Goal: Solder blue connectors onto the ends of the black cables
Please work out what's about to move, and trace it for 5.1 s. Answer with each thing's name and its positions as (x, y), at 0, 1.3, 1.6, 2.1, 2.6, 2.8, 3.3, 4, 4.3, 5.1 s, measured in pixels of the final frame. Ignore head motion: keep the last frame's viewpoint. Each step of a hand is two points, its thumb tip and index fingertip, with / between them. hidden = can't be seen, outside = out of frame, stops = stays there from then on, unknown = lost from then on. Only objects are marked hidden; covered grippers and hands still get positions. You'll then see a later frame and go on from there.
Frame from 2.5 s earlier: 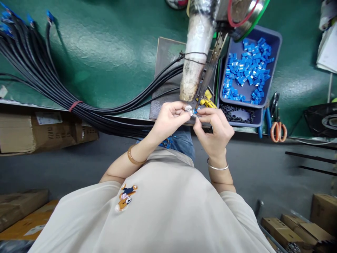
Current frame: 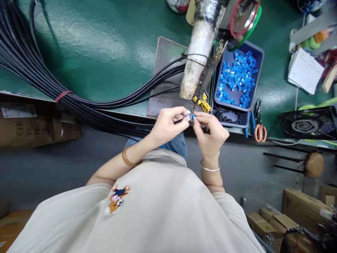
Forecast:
small blue connector: (192, 117) (197, 110) stops
left hand: (187, 119)/(187, 122) (190, 112)/(189, 114) (189, 115)/(187, 116) stops
right hand: (196, 121)/(193, 121) (199, 118)/(199, 121) (198, 119)/(199, 123) (198, 119)/(198, 121) (199, 119)/(200, 123) (199, 119)/(199, 124) (198, 118)/(198, 122) stops

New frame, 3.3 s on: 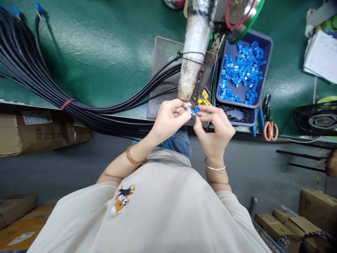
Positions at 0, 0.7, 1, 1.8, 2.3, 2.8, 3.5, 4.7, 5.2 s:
black cable with blue connector: (141, 124) (141, 125) (142, 125) (142, 125) (139, 130) (132, 135) (123, 130) (141, 125) (141, 125)
small blue connector: (196, 110) (195, 112) (196, 112) (195, 112) (195, 131) (189, 156) (187, 136) (197, 111) (196, 111)
thin metal pick: (196, 115) hidden hidden hidden (231, 115) hidden hidden (197, 116) (197, 117)
yellow plastic tool: (204, 98) (204, 98) (204, 98) (204, 98) (204, 98) (204, 105) (198, 114) (202, 104) (202, 104)
left hand: (190, 115)/(187, 116) (189, 116)/(187, 118) (189, 116)/(189, 116) (189, 115)/(187, 118) (189, 131)/(190, 133) (184, 156)/(190, 154) (181, 138)/(181, 134) (192, 113)/(189, 114) (191, 114)/(189, 114)
right hand: (198, 119)/(198, 124) (198, 118)/(197, 121) (198, 119)/(197, 122) (198, 119)/(197, 122) (232, 124)/(229, 123) (198, 113)/(209, 120) (198, 121)/(204, 126) (198, 120)/(198, 123) (198, 121)/(198, 125)

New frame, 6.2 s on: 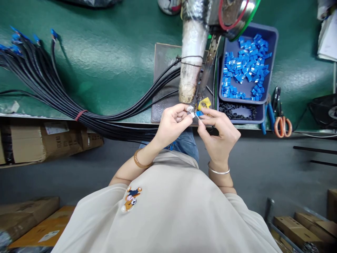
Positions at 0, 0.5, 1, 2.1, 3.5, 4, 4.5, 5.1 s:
black cable with blue connector: (146, 130) (145, 130) (145, 131) (137, 138) (142, 137) stops
small blue connector: (199, 113) (199, 113) (199, 117) (198, 123) (197, 121) (198, 120) (197, 128) (195, 126)
left hand: (194, 115)/(192, 117) (194, 115)/(191, 117) (195, 119)/(193, 120) (191, 138)/(188, 133) (189, 129)/(186, 132) (190, 129)/(188, 132) (193, 132)/(194, 132) (192, 128)/(189, 131)
right hand: (200, 123)/(199, 124) (201, 122)/(199, 124) (201, 123)/(202, 126) (206, 125)/(205, 120) (197, 127)/(196, 127) (197, 127)/(197, 129) (199, 124)/(198, 126) (198, 128)/(193, 123)

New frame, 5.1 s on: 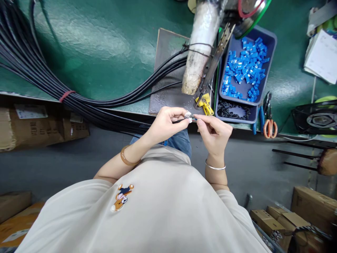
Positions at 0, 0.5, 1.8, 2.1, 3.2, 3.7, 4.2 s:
black cable with blue connector: (138, 124) (138, 123) (141, 118) stops
small blue connector: (195, 119) (196, 111) (200, 104) (200, 104) (197, 108) (198, 106) (199, 105)
left hand: (191, 122)/(189, 125) (193, 115)/(189, 119) (194, 105)/(194, 110) (194, 106)/(193, 110) (193, 111)/(190, 115) (193, 111)/(193, 112) (193, 107)/(193, 110)
right hand: (198, 121)/(193, 116) (200, 123)/(195, 119) (201, 113)/(201, 115) (201, 114)/(201, 115) (199, 115)/(199, 116) (199, 114)/(199, 114) (200, 113)/(199, 112)

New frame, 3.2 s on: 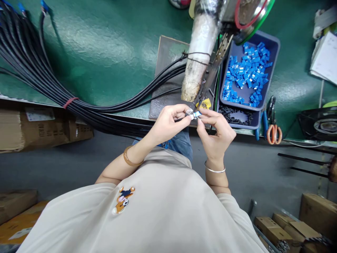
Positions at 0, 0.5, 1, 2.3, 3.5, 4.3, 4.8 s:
black cable with blue connector: (141, 126) (141, 125) (141, 124) (142, 124) (141, 123) (139, 134) hidden
small blue connector: (197, 115) (198, 113) (199, 112) (198, 114) (200, 113) (187, 146) hidden
left hand: (193, 117)/(190, 121) (193, 117)/(192, 118) (193, 114)/(193, 117) (194, 116)/(192, 119) (195, 113)/(193, 118) (183, 146)/(182, 150) (169, 110)/(170, 110)

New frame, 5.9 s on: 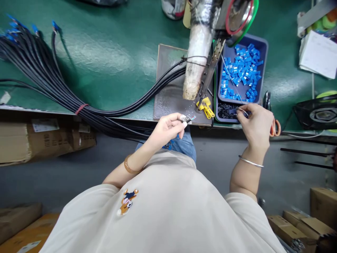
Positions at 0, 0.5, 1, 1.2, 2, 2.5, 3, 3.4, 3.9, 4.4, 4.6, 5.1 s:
thin metal pick: (232, 82) (232, 81) (228, 81) (230, 88) (198, 119) (202, 119) (200, 120) (198, 121) (196, 122) (196, 124) (197, 124) (199, 124)
black cable with stripped end: (142, 132) (149, 128) (140, 130) (138, 132) (145, 128) (147, 129) stops
left hand: (188, 124)/(185, 125) (197, 135)/(195, 133) (183, 126)/(182, 129) (185, 124)/(184, 121) (195, 121)/(190, 118) (196, 122)/(194, 122) (199, 123)/(194, 125) (196, 127)/(192, 127) (197, 127)/(190, 126) (196, 123)/(188, 124) (195, 126)/(189, 126) (196, 126)/(192, 123)
right hand: (240, 112)/(236, 110) (242, 110)/(240, 111) (235, 112)/(234, 112) (238, 111)/(237, 110) (202, 120)/(199, 117) (207, 119)/(204, 118) (201, 119)/(197, 119) (197, 122)/(194, 121) (196, 123)/(197, 124) (195, 128)/(190, 126) (201, 125)/(197, 124) (203, 124)/(203, 125)

